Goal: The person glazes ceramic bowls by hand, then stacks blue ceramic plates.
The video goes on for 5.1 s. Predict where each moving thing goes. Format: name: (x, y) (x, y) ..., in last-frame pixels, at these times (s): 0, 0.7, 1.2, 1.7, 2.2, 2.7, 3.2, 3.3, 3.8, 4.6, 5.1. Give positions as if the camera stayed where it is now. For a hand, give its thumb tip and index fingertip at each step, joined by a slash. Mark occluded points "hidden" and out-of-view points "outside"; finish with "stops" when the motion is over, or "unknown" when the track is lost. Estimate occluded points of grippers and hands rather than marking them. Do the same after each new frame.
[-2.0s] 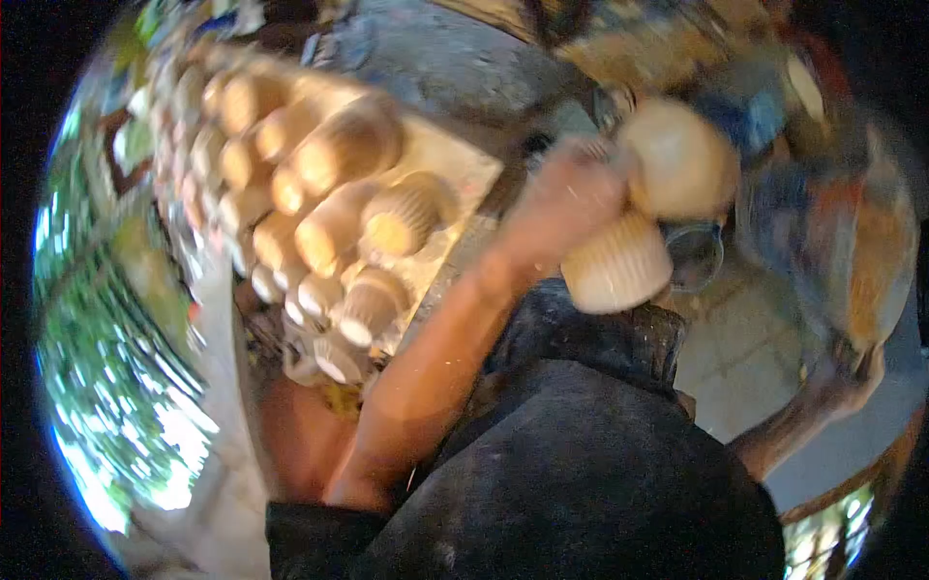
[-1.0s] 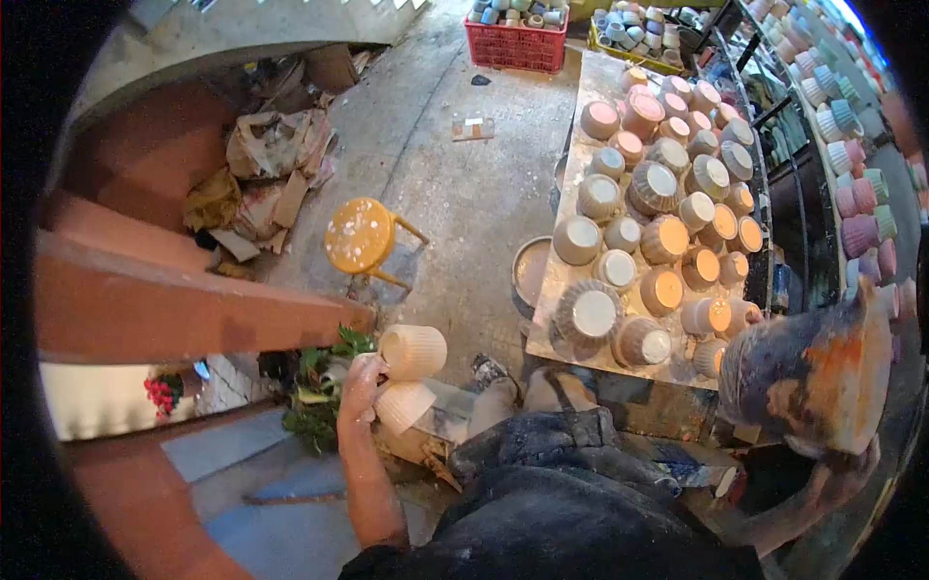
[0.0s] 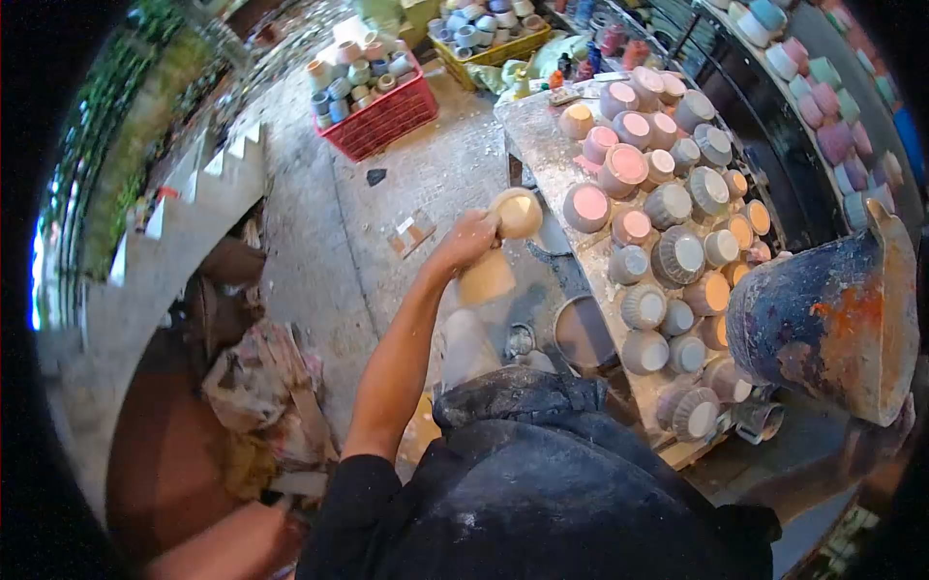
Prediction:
paint-stained plastic pitcher: (824, 322) (639, 325) (566, 223) (551, 118) (538, 76) (543, 71) (544, 72) (544, 77) (544, 80) (548, 76) (549, 75)
ribbed beige pot mold: (485, 277) (538, 167) (548, 106) (550, 122) (545, 135) stops
rounded beige pot mold: (515, 213) (571, 173) stops
left hand: (497, 220)/(494, 238) (563, 163)/(568, 160) (535, 119)/(554, 121) (540, 108)/(553, 102) (522, 119)/(540, 114) (518, 115)/(535, 113) (520, 112)/(536, 114) (523, 110)/(538, 111) (525, 115)/(538, 116) (522, 119)/(534, 123) (522, 120)/(548, 120)
right hand: (888, 410)/(908, 396) (696, 487)/(699, 457) (539, 270)/(539, 282) (512, 105)/(519, 124) (531, 71)/(529, 81) (538, 65)/(537, 75) (539, 66)/(537, 76) (538, 72)/(535, 80) (538, 75)/(538, 84) stops

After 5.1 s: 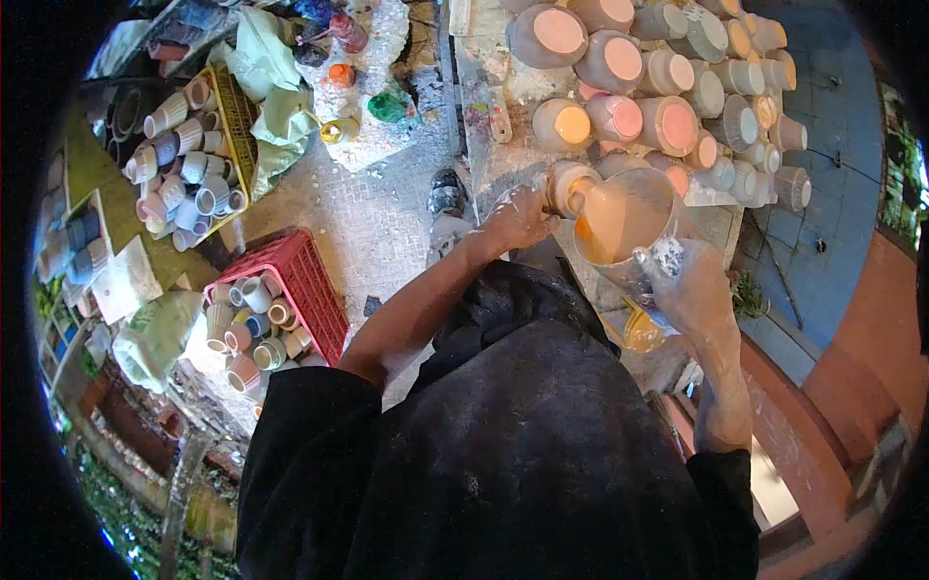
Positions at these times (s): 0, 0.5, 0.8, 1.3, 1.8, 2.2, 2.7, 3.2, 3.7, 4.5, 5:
paint-stained plastic pitcher: (627, 225) (625, 229) (626, 232) (632, 234) (660, 269) (681, 278) (713, 247) (710, 247) (726, 276) (724, 348) (726, 354)
left hand: (554, 221)/(548, 173) (556, 221)/(550, 186) (559, 222)/(550, 200) (555, 222)/(547, 180) (553, 216)/(540, 179) (557, 208)/(547, 173) (636, 206)/(634, 189) (642, 178)/(628, 167) (639, 171)/(627, 163) (644, 276)/(611, 284) (697, 371)/(690, 357)
right hand: (648, 258)/(664, 262) (648, 261)/(662, 267) (650, 265)/(662, 265) (651, 266)/(664, 271) (688, 315)/(696, 319) (706, 325)/(709, 330) (728, 281)/(731, 283) (733, 298)/(744, 291) (745, 334)/(761, 322) (735, 396)/(730, 397) (725, 396)/(713, 385)

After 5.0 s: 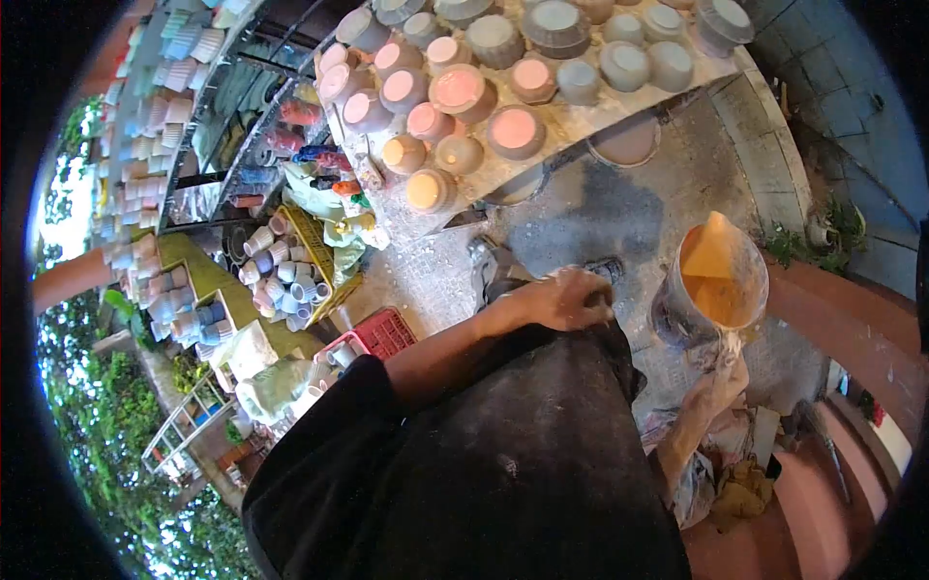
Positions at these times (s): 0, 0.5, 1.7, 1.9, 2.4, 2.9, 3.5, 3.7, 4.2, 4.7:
paint-stained plastic pitcher: (711, 283) (833, 258) (812, 10) (795, 1) outside outside (814, 11) (812, 15) (814, 12) outside
left hand: (610, 316)/(605, 299) (800, 310)/(804, 290) (817, 21)/(805, 21) (798, 2)/(791, 9) outside (815, 15)/(805, 5) outside (779, 13)/(772, 17) (777, 100)/(772, 106) (790, 117)/(781, 120)
right hand: (733, 356)/(719, 345) (829, 305)/(826, 289) unknown

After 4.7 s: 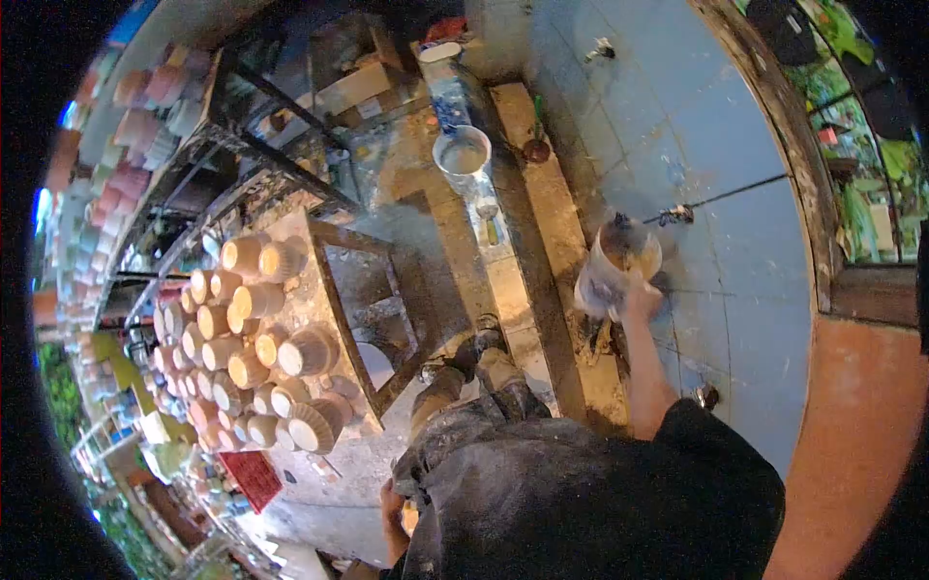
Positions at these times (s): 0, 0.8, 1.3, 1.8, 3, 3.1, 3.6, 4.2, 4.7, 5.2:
paint-stained plastic pitcher: (618, 265) (509, 276) (402, 328) (328, 517) (256, 538) (250, 524) (267, 443) (278, 402) (259, 452) (267, 529)
left hand: (404, 483)/(403, 477) (389, 486)/(394, 484) (390, 489)/(394, 485) (416, 522)/(422, 521) (395, 565)/(401, 564) (377, 572)/(381, 569) (353, 571)/(355, 570) (363, 579)/(364, 579) (355, 571)/(359, 572) (312, 544)/(316, 542)
right hand: (636, 269)/(635, 293) (554, 296)/(552, 304) (470, 359)/(485, 366) (365, 563)/(372, 554) (261, 538)/(266, 536) (262, 534)/(264, 531) (264, 445)/(265, 438) (280, 408)/(280, 402) (261, 457)/(266, 455) (280, 548)/(290, 552)

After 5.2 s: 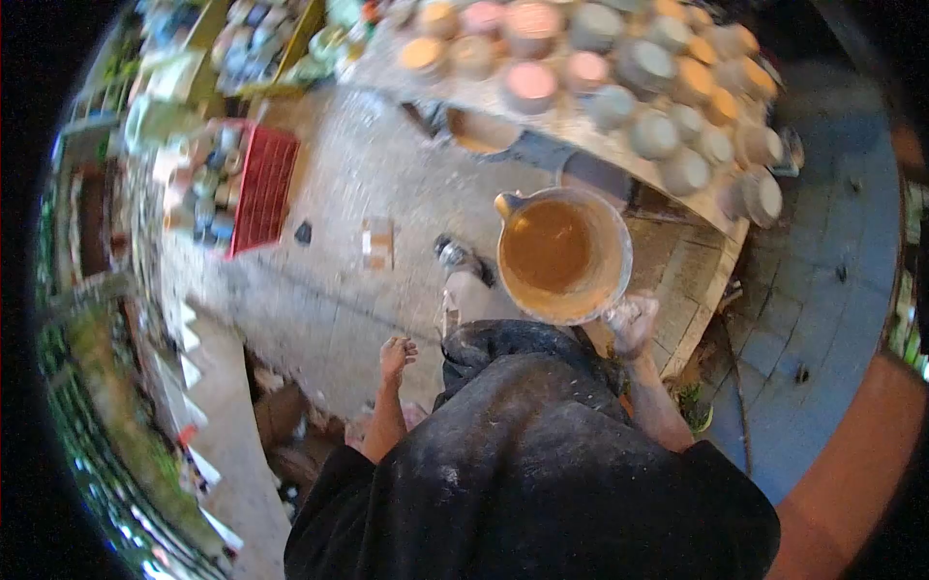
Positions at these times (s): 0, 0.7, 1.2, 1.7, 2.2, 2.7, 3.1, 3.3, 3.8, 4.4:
paint-stained plastic pitcher: (562, 257) (758, 341) (782, 320) (833, 280) (830, 274) (829, 274) (832, 273) (835, 277) (810, 289) (802, 338)
metal water tap: (801, 374) (801, 374) (801, 374) (801, 374) (801, 374) (801, 374) (801, 374) (801, 374) (894, 286) (892, 284)
left hand: (405, 339)/(409, 338) (559, 286)/(557, 286) (606, 260)/(599, 258) (699, 291)/(691, 295) (733, 280)/(725, 285) (747, 279)/(740, 285) (754, 284)/(746, 291) (760, 289)/(752, 294) (846, 274)/(849, 268) (849, 261)/(847, 260)
right hand: (602, 308)/(616, 325) (760, 348)/(749, 352) (792, 327)/(785, 329) (837, 281)/(827, 287) (828, 284)/(823, 291) (829, 288)/(825, 296) (829, 282)/(826, 289) (835, 288)/(834, 294) (808, 302)/(802, 308) (804, 349)/(796, 353)

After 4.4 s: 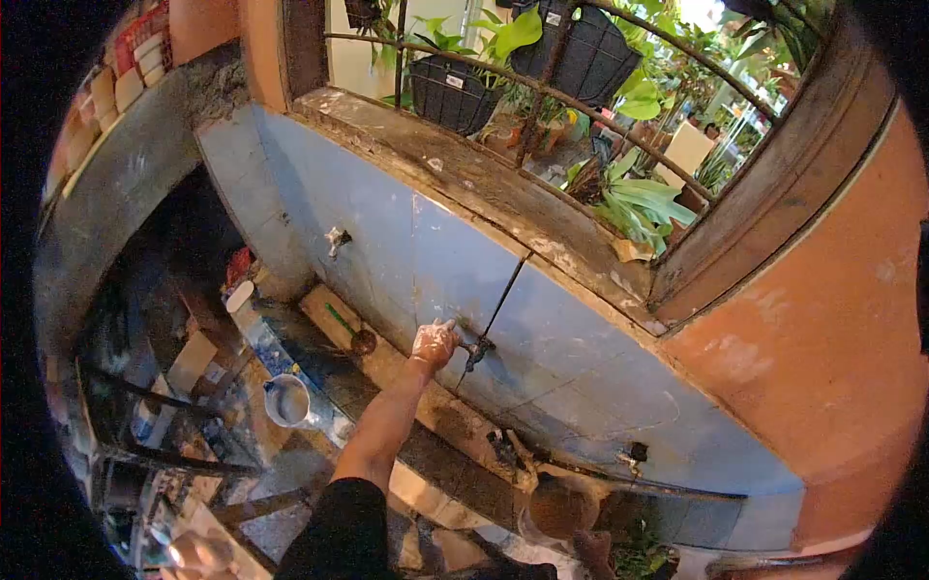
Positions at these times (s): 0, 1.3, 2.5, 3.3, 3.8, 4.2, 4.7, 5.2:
paint-stained plastic pitcher: (559, 515) hidden hidden outside hidden hidden outside outside
left hand: (454, 336)/(453, 335) outside outside unknown

